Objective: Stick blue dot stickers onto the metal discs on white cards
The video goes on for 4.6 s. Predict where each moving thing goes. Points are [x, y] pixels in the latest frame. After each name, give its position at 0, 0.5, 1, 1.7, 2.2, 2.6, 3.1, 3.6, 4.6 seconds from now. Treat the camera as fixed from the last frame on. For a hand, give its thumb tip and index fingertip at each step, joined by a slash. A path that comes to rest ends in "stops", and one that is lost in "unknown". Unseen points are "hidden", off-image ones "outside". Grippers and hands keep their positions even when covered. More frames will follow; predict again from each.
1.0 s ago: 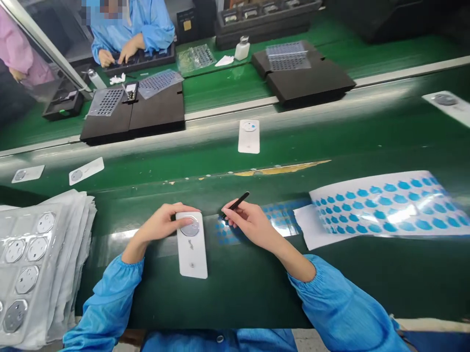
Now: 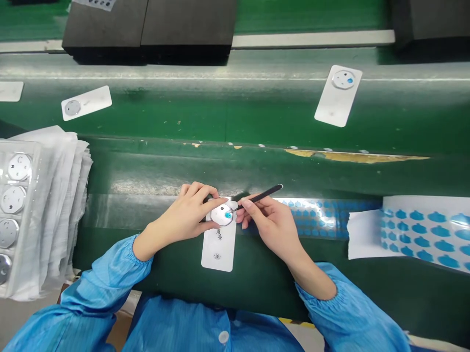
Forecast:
white card with metal disc: [220, 236] [220, 235] [220, 235] [218, 239] [226, 237] [237, 238] [241, 237] [239, 239] [231, 209]
black tweezers: [258, 197] [258, 198] [258, 198] [268, 207] [263, 214] [260, 209] [262, 209] [258, 212] [227, 214]
blue dot sticker: [228, 215] [227, 214] [227, 215] [222, 219] [228, 219] [242, 217] [244, 218] [246, 219] hidden
left hand: [218, 224]/[226, 202] [219, 225]/[225, 203] [218, 224]/[225, 203] [213, 227]/[219, 206] [228, 229]/[227, 200] [237, 232]/[233, 209] [239, 234]/[238, 209] [237, 231]/[231, 214] [208, 165]/[195, 159]
right hand: [242, 200]/[238, 206] [239, 201]/[237, 206] [240, 202]/[237, 207] [246, 208]/[244, 209] [249, 216]/[239, 211] [241, 218]/[238, 220] [241, 217]/[242, 223] [240, 225]/[235, 220] [222, 222]/[216, 206]

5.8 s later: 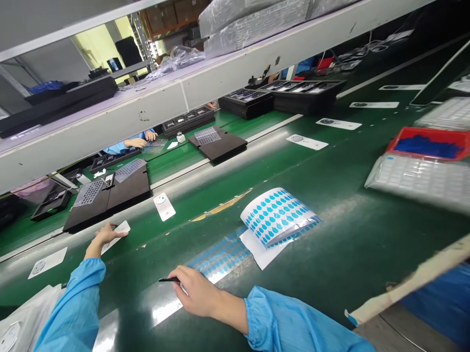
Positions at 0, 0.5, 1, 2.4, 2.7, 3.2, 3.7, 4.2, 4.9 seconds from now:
white card with metal disc: hidden [117, 243] hidden [153, 298] [176, 310] [191, 312] [198, 324] [200, 318] [199, 318]
black tweezers: [170, 280] [171, 279] [170, 280] [193, 244] [196, 247] [196, 263] [195, 262] [181, 263] [182, 263]
right hand: [175, 287]/[168, 283] [175, 283]/[169, 283] [175, 284]/[168, 284] [191, 249]/[187, 251] [189, 252]/[190, 256] [188, 269]/[194, 275] [187, 266]/[192, 273] [172, 269]/[181, 275] [175, 270]/[181, 276]

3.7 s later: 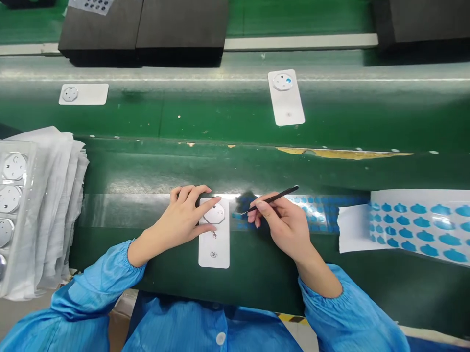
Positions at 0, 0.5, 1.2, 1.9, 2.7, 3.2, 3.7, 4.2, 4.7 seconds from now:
black tweezers: [269, 200] [248, 193] [247, 192] [247, 193] [267, 212] [243, 210] [245, 212] [244, 216] [235, 224]
blue dot sticker: hidden [221, 212] [222, 213] [222, 213] [217, 214] [213, 218] [223, 218] [221, 214] [216, 217]
left hand: [213, 225]/[217, 200] [214, 225]/[219, 200] [213, 223]/[223, 200] [214, 223]/[223, 200] [208, 223]/[208, 200] [205, 227]/[203, 203] [225, 236]/[219, 205] [223, 230]/[211, 186] [219, 222]/[211, 214]
right hand: [257, 201]/[251, 207] [233, 194]/[233, 202] [231, 194]/[233, 202] [230, 195]/[232, 202] [256, 210]/[247, 207] [237, 212]/[232, 208] [222, 221]/[224, 222] [223, 224]/[221, 221] [215, 230]/[211, 229]

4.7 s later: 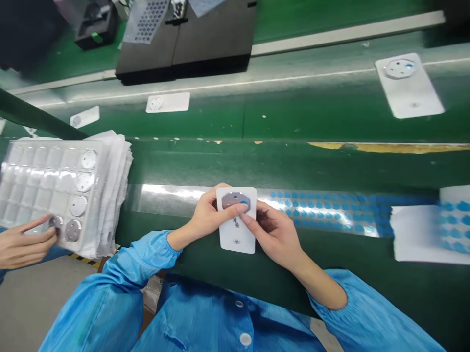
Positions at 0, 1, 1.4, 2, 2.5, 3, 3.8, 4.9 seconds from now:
white card with metal disc: [237, 219] [219, 203] [235, 170] [317, 92] stops
white card with metal disc: [167, 103] [167, 103] [167, 103] [186, 105] [228, 146] [244, 224] [240, 220] [240, 218]
black tweezers: [264, 212] [248, 226] [265, 198] [301, 187] [339, 174] [297, 202] [279, 186] [280, 189]
blue dot sticker: [245, 201] [234, 162] [229, 145] [319, 74] [319, 74] [319, 74] [319, 74] hidden
left hand: [247, 207]/[238, 203] [219, 180]/[214, 178] [214, 150]/[207, 138] [188, 108]/[159, 99] [219, 134]/[217, 111] [236, 214]/[245, 194] stops
right hand: [243, 216]/[239, 216] [234, 223]/[227, 221] [261, 193]/[258, 206] unknown

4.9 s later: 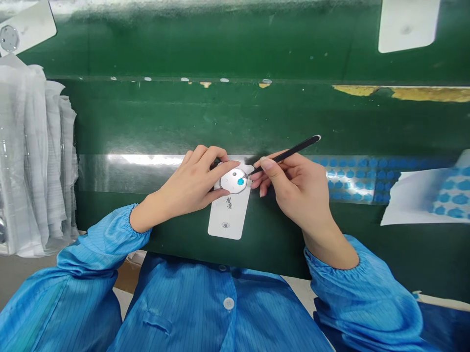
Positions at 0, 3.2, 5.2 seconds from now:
white card with metal disc: [230, 200] [231, 137] outside
white card with metal disc: [26, 26] hidden outside
black tweezers: [283, 155] [249, 145] [425, 87]
blue dot sticker: [241, 181] hidden outside
right hand: [260, 159]/[255, 168] [227, 130]/[246, 137] [441, 72]/[376, 84]

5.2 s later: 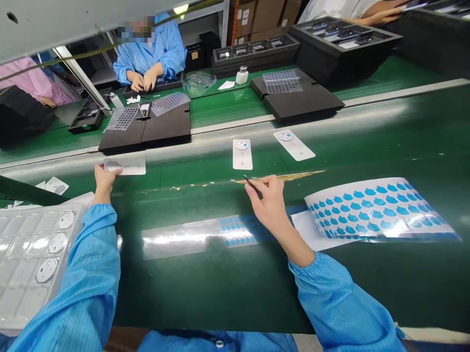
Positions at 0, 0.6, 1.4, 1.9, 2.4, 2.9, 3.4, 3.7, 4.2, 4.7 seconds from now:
white card with metal disc: [125, 166] [208, 254] [209, 252] [209, 249] [210, 248] [210, 248] [210, 249] [209, 248] [206, 246] [213, 249]
black tweezers: [253, 187] [235, 204] [226, 215] [226, 215] [228, 215] [226, 215] [227, 216] [231, 226] [217, 223] [219, 227]
left hand: [128, 164]/[111, 159] [205, 243]/[210, 223] [205, 244]/[207, 226] [206, 243]/[207, 224] [206, 244]/[208, 224] [206, 243]/[209, 223] [207, 245]/[208, 224] [210, 251]/[207, 219] [207, 248]/[201, 222] [213, 252]/[208, 222]
right hand: [249, 185]/[243, 185] [226, 208]/[227, 214] [215, 217]/[219, 224] [215, 219]/[219, 224] [217, 219]/[219, 224] [214, 219]/[218, 224] [216, 221]/[218, 225] [218, 229]/[216, 230] [210, 232]/[209, 229] [204, 235]/[216, 242]

